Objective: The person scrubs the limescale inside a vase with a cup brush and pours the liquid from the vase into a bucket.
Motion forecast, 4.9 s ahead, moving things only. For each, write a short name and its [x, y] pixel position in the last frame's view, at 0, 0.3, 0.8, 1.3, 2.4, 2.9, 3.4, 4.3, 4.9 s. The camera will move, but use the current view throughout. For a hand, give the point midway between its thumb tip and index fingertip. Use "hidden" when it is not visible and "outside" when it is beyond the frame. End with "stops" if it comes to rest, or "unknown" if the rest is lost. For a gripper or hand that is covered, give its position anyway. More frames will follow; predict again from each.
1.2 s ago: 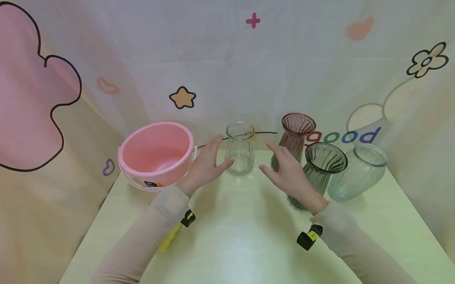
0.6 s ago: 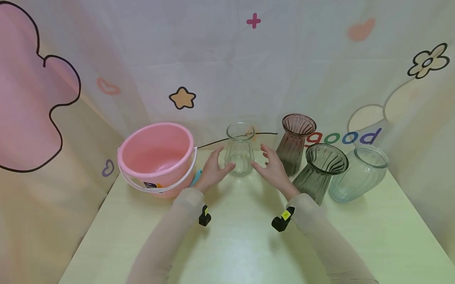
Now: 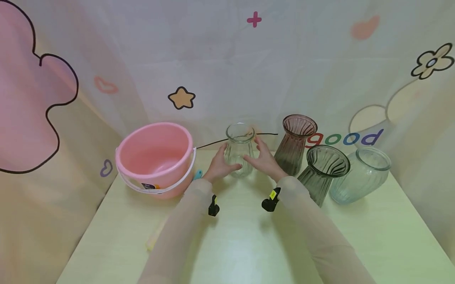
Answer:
clear ribbed glass vase: [240, 151] [240, 149] [241, 154] [249, 171] [258, 202] stops
cup brush with yellow sponge head and blue handle: [177, 213] [177, 213] [177, 213] [177, 213] [177, 213] [177, 213] [181, 213] [188, 213] [204, 195]
left hand: [235, 152] [237, 150] [238, 154] [244, 170] [252, 198] [223, 185] [216, 173] [214, 180] [238, 160]
right hand: [250, 145] [244, 146] [244, 149] [252, 164] [262, 192] stops

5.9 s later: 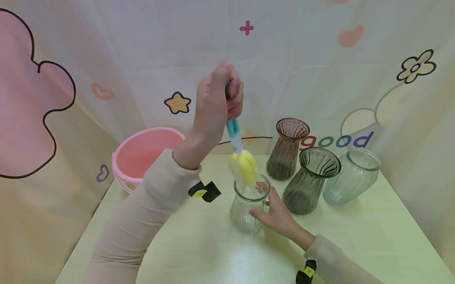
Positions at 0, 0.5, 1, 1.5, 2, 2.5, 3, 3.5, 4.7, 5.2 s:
cup brush with yellow sponge head and blue handle: [236, 139] [246, 166] [248, 193] [248, 184] [244, 164] [247, 184] [248, 194] stops
left hand: [232, 88] [245, 127] [249, 155] [249, 148] [244, 123] [245, 148] [248, 160] stops

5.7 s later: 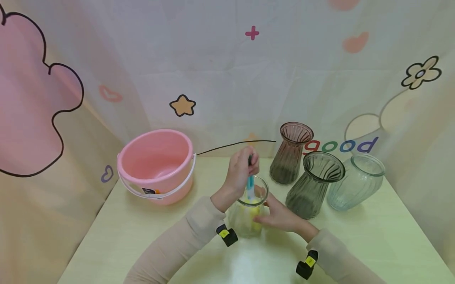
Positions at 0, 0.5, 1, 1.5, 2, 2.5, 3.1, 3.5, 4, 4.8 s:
cup brush with yellow sponge head and blue handle: [251, 192] [249, 168] [250, 181] [252, 194] [251, 193] [247, 171] [252, 186] [254, 195] [253, 197] [248, 169]
left hand: [251, 157] [250, 132] [251, 144] [251, 156] [250, 157] [247, 136] [252, 152] [255, 161] [252, 161] [248, 133]

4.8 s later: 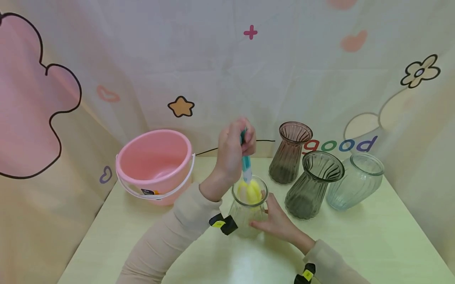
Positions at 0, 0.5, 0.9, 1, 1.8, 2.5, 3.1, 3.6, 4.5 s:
cup brush with yellow sponge head and blue handle: [247, 170] [252, 196] [250, 196] [250, 196] [249, 169] [252, 192] [251, 195] [245, 172] [252, 195]
left hand: [246, 134] [253, 162] [250, 163] [249, 163] [252, 134] [252, 159] [250, 159] [244, 136] [254, 163]

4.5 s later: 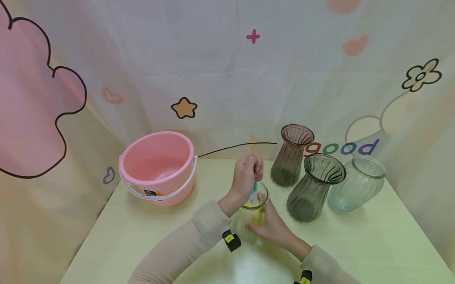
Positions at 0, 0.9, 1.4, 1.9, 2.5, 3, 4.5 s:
cup brush with yellow sponge head and blue handle: [254, 196] [250, 186] [245, 176] [253, 197] [252, 199] [250, 186] [251, 185]
left hand: [256, 164] [250, 152] [245, 144] [253, 165] [252, 168] [251, 152] [250, 150]

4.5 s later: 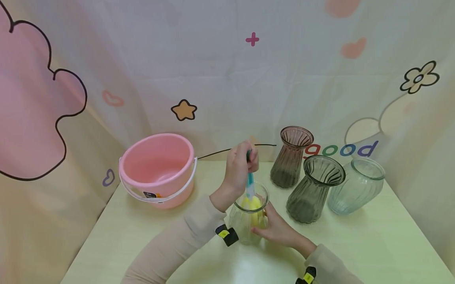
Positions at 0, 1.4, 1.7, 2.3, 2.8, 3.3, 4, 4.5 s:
cup brush with yellow sponge head and blue handle: [251, 187] [212, 156] [210, 182] [201, 206] [201, 211] [196, 217] [194, 218] [192, 219]
left hand: [250, 152] [217, 108] [226, 133] [223, 156] [223, 164] [214, 177] [214, 180] [230, 175]

